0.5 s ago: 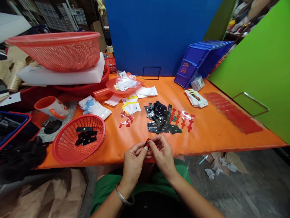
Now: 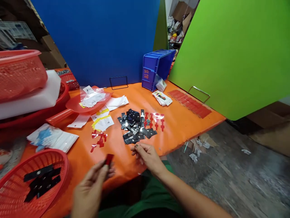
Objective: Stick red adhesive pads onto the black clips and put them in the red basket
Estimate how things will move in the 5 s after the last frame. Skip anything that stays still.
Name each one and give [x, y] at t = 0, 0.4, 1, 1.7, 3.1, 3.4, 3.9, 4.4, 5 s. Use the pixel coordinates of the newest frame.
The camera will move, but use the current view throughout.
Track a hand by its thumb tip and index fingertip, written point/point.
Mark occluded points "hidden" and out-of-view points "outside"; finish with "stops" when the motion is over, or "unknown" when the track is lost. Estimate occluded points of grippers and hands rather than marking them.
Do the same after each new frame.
red adhesive pad: hidden hidden hidden hidden hidden hidden [166, 125] [164, 122] [147, 133]
right hand: [134, 146]/[131, 154] [167, 125]/[166, 125] [161, 132]/[164, 123] [164, 131]/[166, 123] [169, 126]/[168, 126] [168, 126]/[167, 126] [168, 125]/[168, 125] [165, 119]/[167, 121] [146, 130]/[150, 132]

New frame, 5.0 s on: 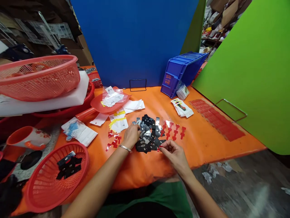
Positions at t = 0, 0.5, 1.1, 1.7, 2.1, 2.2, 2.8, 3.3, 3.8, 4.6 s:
black clip: hidden [130, 141] [124, 150] [142, 154] [143, 152] [142, 152] [143, 152] [143, 152] [144, 152] [145, 150]
red adhesive pad: [160, 148] [153, 148] [147, 150] [144, 153] [145, 153] [145, 154] [145, 153] stops
left hand: [140, 131]/[140, 130] [128, 140]/[128, 142] [123, 151]/[126, 149] [148, 157]/[147, 152] [147, 157]/[148, 150] [147, 157]/[148, 150] [147, 157]/[149, 149] [148, 157]/[148, 149] [148, 157]/[149, 149] [148, 152]/[148, 148]
right hand: [160, 146]/[163, 147] [153, 146]/[157, 147] [148, 148]/[152, 149] [146, 151]/[148, 150] [146, 152]/[147, 151] [146, 151]/[147, 151] [146, 151]/[148, 150] [146, 151]/[148, 151] [146, 151]/[148, 151] [151, 151]/[149, 151]

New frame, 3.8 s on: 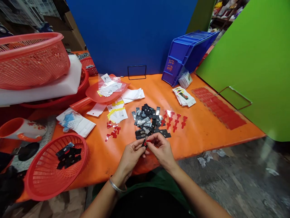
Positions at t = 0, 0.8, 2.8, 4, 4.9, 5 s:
red adhesive pad: hidden hidden hidden [187, 128] [155, 139] [152, 139]
left hand: [149, 146]/[150, 139] [149, 142]/[149, 138] [124, 137]/[126, 131] [175, 138]/[174, 126] [126, 138]/[126, 138] [123, 141]/[123, 142]
right hand: [147, 141]/[149, 140] [152, 141]/[150, 141] [179, 127]/[178, 129] [189, 126]/[189, 126] [156, 138]/[159, 134] [154, 138]/[157, 138]

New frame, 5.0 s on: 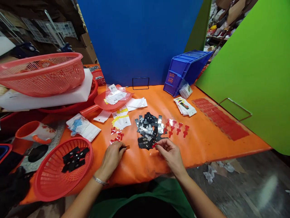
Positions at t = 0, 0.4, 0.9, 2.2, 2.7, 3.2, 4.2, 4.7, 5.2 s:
black clip: [126, 148] [142, 146] [148, 150] [150, 151] [150, 152] [150, 153] [149, 150] [149, 146] [151, 146]
red adhesive pad: [154, 145] [150, 150] [150, 150] [152, 153] [151, 154] [151, 154] [149, 150] [150, 147] [152, 142]
left hand: [126, 147]/[126, 148] [145, 152]/[141, 146] [151, 154]/[151, 147] [154, 156]/[154, 150] [155, 156]/[155, 151] [154, 157]/[154, 151] [151, 150]/[151, 147] [151, 148]/[150, 145] [154, 146]/[153, 143]
right hand: [156, 144]/[159, 145] [151, 147]/[153, 147] [151, 150]/[153, 150] [153, 151]/[154, 151] [152, 151]/[154, 151] [152, 151]/[153, 151] [154, 149]/[151, 147] [155, 146]/[152, 143] [151, 143]/[151, 143]

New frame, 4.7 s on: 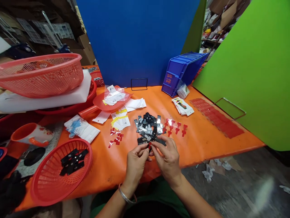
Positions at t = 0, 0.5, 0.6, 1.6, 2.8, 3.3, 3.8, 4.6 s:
black clip: hidden hidden hidden hidden hidden hidden [134, 134] [132, 143]
red adhesive pad: hidden hidden hidden hidden [178, 130] [164, 141] [157, 145] [153, 148]
left hand: [151, 148]/[150, 144] [154, 146]/[153, 142] [154, 146]/[154, 142] [130, 143]/[128, 139] [169, 138]/[169, 130] [146, 122]/[145, 120] [128, 132]/[131, 132] [130, 142]/[133, 142]
right hand: [155, 145]/[152, 142] [151, 142]/[151, 143] [152, 142]/[151, 145] [175, 133]/[173, 134] [180, 130]/[180, 131] [165, 139]/[168, 141] [158, 144]/[161, 145] [153, 147]/[157, 148]

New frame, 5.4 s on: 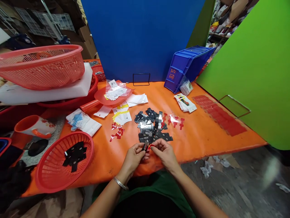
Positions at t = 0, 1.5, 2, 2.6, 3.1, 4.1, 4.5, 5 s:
black clip: [145, 147] [128, 143] [145, 146] [145, 147] [145, 146] [144, 145] stops
red adhesive pad: [150, 147] [141, 140] [149, 145] [147, 147] [147, 145] stops
left hand: [150, 150]/[147, 145] [130, 145]/[129, 145] [150, 150]/[147, 144] [149, 150]/[148, 144] [149, 150]/[147, 144] [147, 146]/[146, 145] stops
right hand: [151, 146]/[154, 147] [141, 141]/[141, 135] [148, 145]/[151, 145] [148, 144]/[151, 144] [147, 144]/[150, 144] [147, 144]/[148, 145] [150, 143]/[149, 144] [150, 140]/[151, 143]

